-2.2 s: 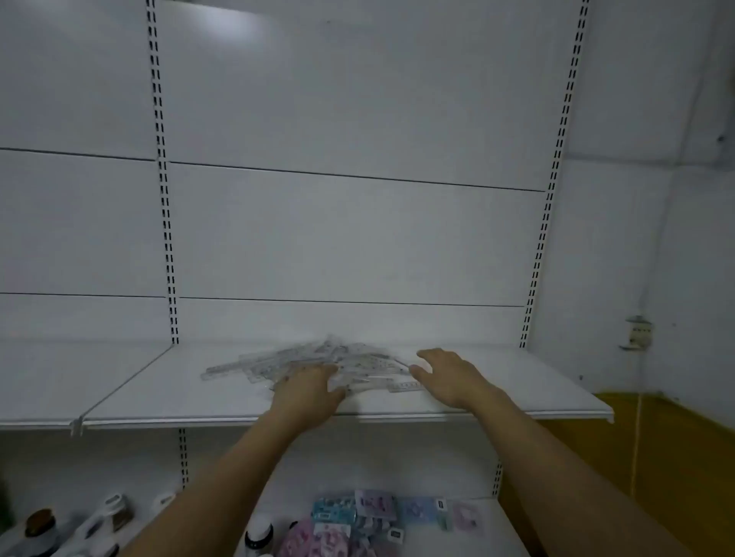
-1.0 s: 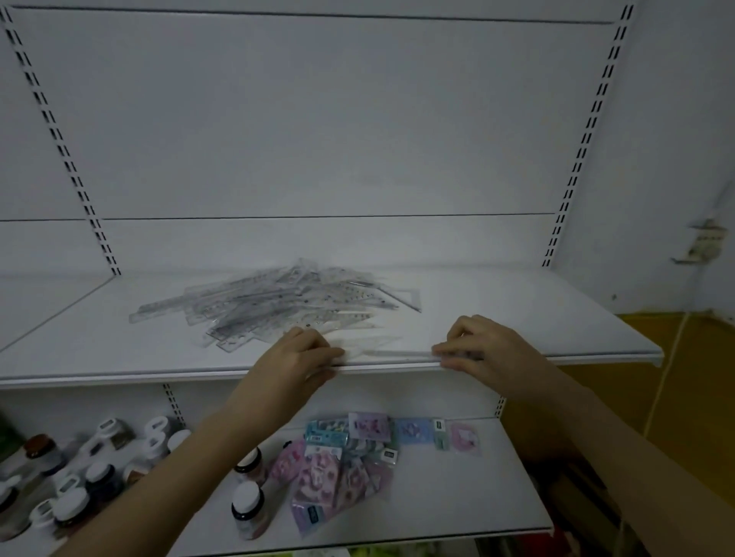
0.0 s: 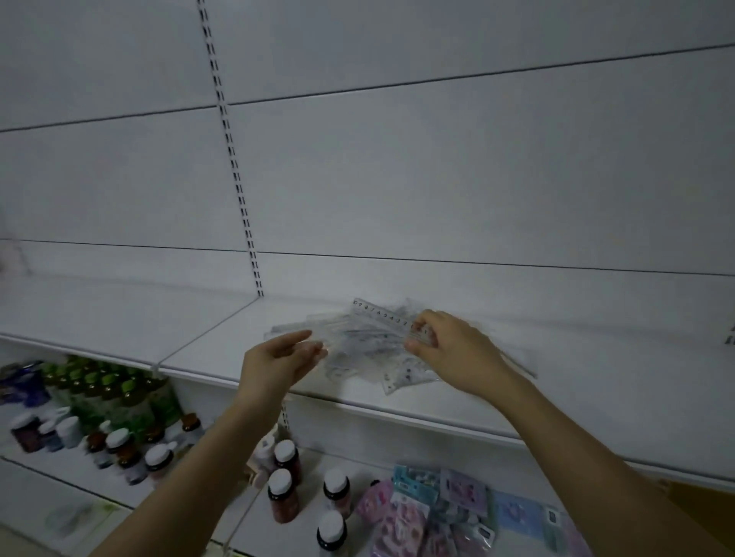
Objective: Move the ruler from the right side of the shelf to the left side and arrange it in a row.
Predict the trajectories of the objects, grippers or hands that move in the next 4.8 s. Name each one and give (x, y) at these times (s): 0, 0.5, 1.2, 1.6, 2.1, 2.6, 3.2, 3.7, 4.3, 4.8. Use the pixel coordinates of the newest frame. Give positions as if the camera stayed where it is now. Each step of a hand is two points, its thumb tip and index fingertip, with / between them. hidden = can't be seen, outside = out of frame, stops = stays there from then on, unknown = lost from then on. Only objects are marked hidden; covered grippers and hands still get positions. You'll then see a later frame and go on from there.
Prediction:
clear straight ruler: (390, 320) (194, 306) outside outside outside (10, 261) (49, 269) (64, 281) (55, 285) (61, 283)
long clear triangle ruler: (322, 345) (118, 338) outside outside outside outside (22, 277) (16, 281) stops
left hand: (311, 350)/(310, 335) (94, 343)/(111, 313) outside outside outside outside (18, 281)/(31, 271) outside/(17, 288) outside/(15, 291) outside/(16, 287)
right hand: (402, 336)/(413, 328) (203, 317)/(217, 305) (4, 302)/(17, 292) outside outside (11, 267)/(19, 260) (47, 273)/(55, 269) (60, 283)/(69, 276) (58, 278)/(66, 274) outside/(24, 301)

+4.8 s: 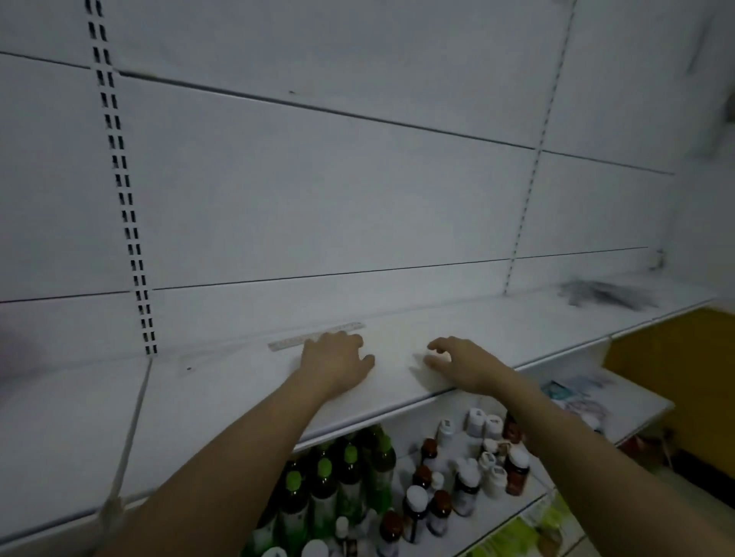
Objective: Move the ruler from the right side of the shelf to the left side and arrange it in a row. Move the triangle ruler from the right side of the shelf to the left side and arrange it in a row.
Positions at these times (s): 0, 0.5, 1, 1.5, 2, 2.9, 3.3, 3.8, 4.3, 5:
small clear triangle ruler: hidden hidden hidden hidden hidden (598, 281) (575, 270) (569, 274) (584, 273) (616, 309)
small clear triangle ruler: hidden hidden hidden hidden hidden (610, 273) (596, 275) (600, 287) (594, 275) (618, 284)
left hand: (373, 353)/(360, 340) (635, 355)/(602, 338) outside/(706, 335) (698, 309)/(678, 302) (641, 287)/(624, 287) (603, 282)/(601, 285) (575, 267)/(576, 268) (571, 273)/(570, 265) (596, 277)/(580, 260) (636, 313)/(619, 304)
right hand: (425, 355)/(428, 344) (646, 362)/(632, 359) outside (722, 310)/(719, 313) (694, 290)/(684, 287) (610, 263)/(603, 266) (597, 272)/(596, 278) (605, 289)/(599, 291) (601, 277)/(590, 274) (628, 287)/(605, 275)

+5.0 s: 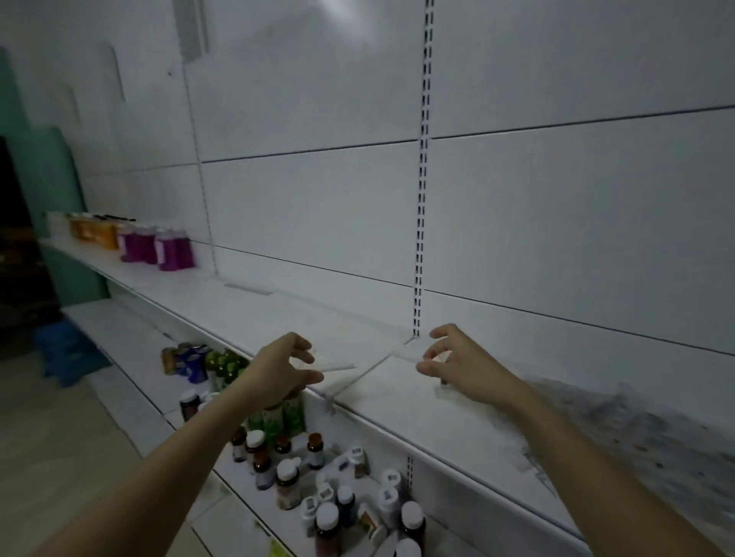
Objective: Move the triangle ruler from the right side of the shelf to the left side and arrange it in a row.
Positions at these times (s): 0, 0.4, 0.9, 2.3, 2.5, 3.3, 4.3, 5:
small clear triangle ruler: (328, 359) (192, 341) (174, 314) (286, 301) stops
small clear triangle ruler: (420, 354) (268, 322) (224, 301) (287, 280) (290, 279) (284, 301) stops
left hand: (324, 372)/(312, 346) (183, 354)/(183, 325) (167, 320)/(168, 300) (280, 304)/(286, 296) (279, 304)/(288, 295) (231, 300)/(255, 300) (237, 306)/(257, 303) (221, 421)/(272, 407)
right hand: (416, 363)/(428, 335) (267, 331)/(285, 307) (222, 308)/(239, 290) (286, 285)/(300, 278) (288, 283)/(302, 277) (282, 304)/(297, 295) (258, 308)/(284, 309) (239, 454)/(295, 464)

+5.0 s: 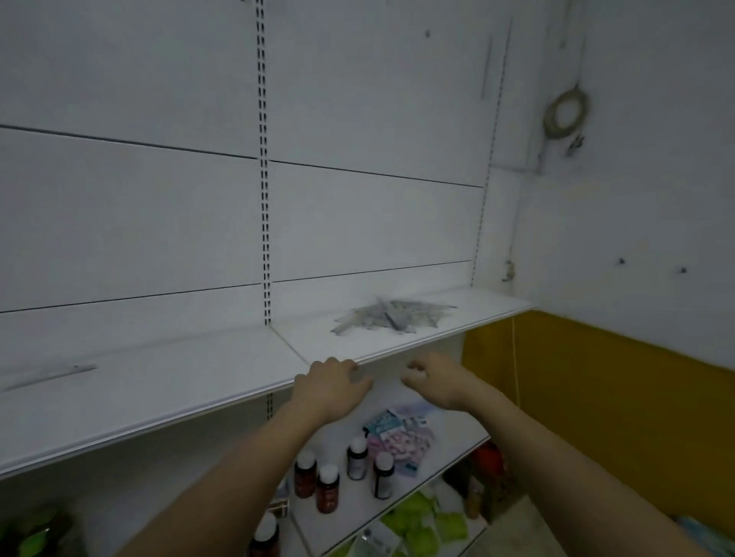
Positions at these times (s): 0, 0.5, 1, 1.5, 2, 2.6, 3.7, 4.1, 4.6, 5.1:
small clear triangle ruler: hidden hidden hidden (392, 313) (384, 311) (366, 314) (346, 321) (296, 354) (101, 454) outside
small clear triangle ruler: hidden hidden hidden (421, 285) (423, 287) (407, 301) (391, 300) (346, 318) (204, 383) (84, 346)
left hand: (374, 376)/(358, 365) (416, 345)/(403, 335) (406, 319)/(397, 312) (390, 318)/(387, 315) (378, 311)/(379, 313) (360, 320)/(356, 315) (352, 328)/(333, 309) (305, 363)/(270, 339) (111, 469)/(50, 460) outside
right hand: (401, 374)/(410, 362) (448, 359)/(451, 353) (433, 312)/(433, 309) (407, 291)/(401, 291) (403, 291)/(397, 292) (392, 319)/(381, 315) (378, 306)/(366, 304) (331, 332)/(311, 317) (190, 398)/(171, 372) (74, 363)/(73, 347)

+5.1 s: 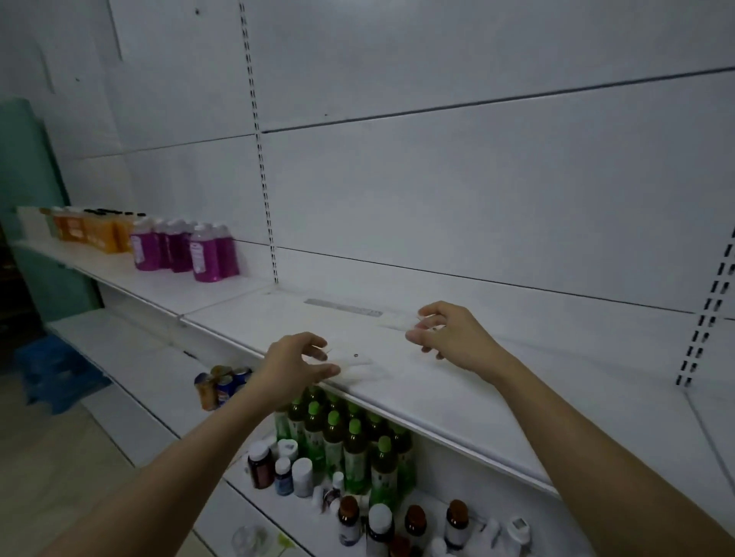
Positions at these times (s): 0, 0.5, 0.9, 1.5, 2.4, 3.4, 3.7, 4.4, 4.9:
small clear triangle ruler: (345, 358) (394, 319) (427, 327) stops
small clear triangle ruler: (411, 322) (435, 301) (436, 291) (443, 306) (426, 326) (420, 326) stops
left hand: (339, 367)/(326, 342) (391, 326)/(385, 311) (424, 329)/(422, 316) (406, 333)/(402, 323) (380, 346)/(387, 332) (722, 468)/(684, 455) outside outside outside
right hand: (407, 333)/(417, 316) (428, 305)/(440, 297) (429, 296)/(440, 287) (435, 308)/(450, 298) (434, 322)/(445, 319) outside unknown

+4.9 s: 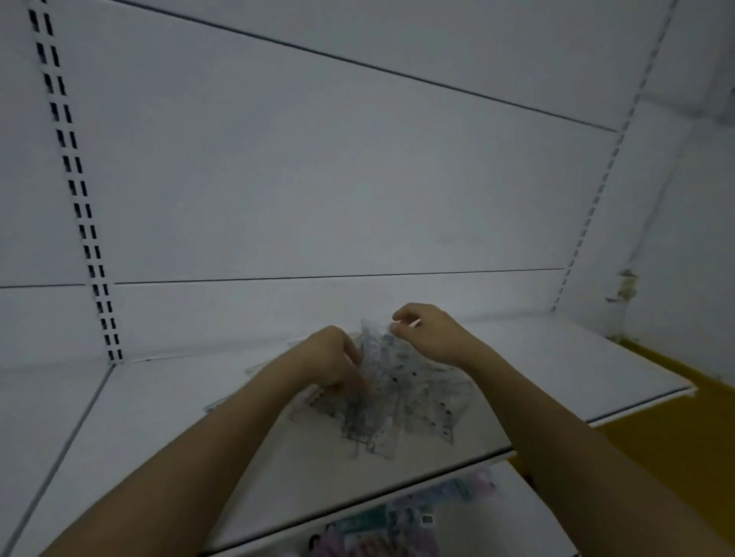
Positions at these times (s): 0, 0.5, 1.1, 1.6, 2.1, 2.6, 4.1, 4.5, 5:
small clear triangle ruler: (362, 370) (330, 327) (322, 332) (310, 336) (247, 371) outside outside outside outside
clear triangle ruler with black numbers: hidden (380, 345) (378, 365) (366, 312) (322, 322) (8, 431) outside outside outside
left hand: (369, 387)/(359, 371) (308, 344)/(308, 333) (300, 347)/(320, 316) (305, 354)/(305, 313) (254, 395)/(221, 339) outside outside outside outside
right hand: (389, 322)/(392, 316) (367, 318)/(363, 324) (372, 371)/(371, 357) (380, 310)/(366, 296) (328, 336)/(314, 301) (9, 474)/(28, 387) outside outside outside

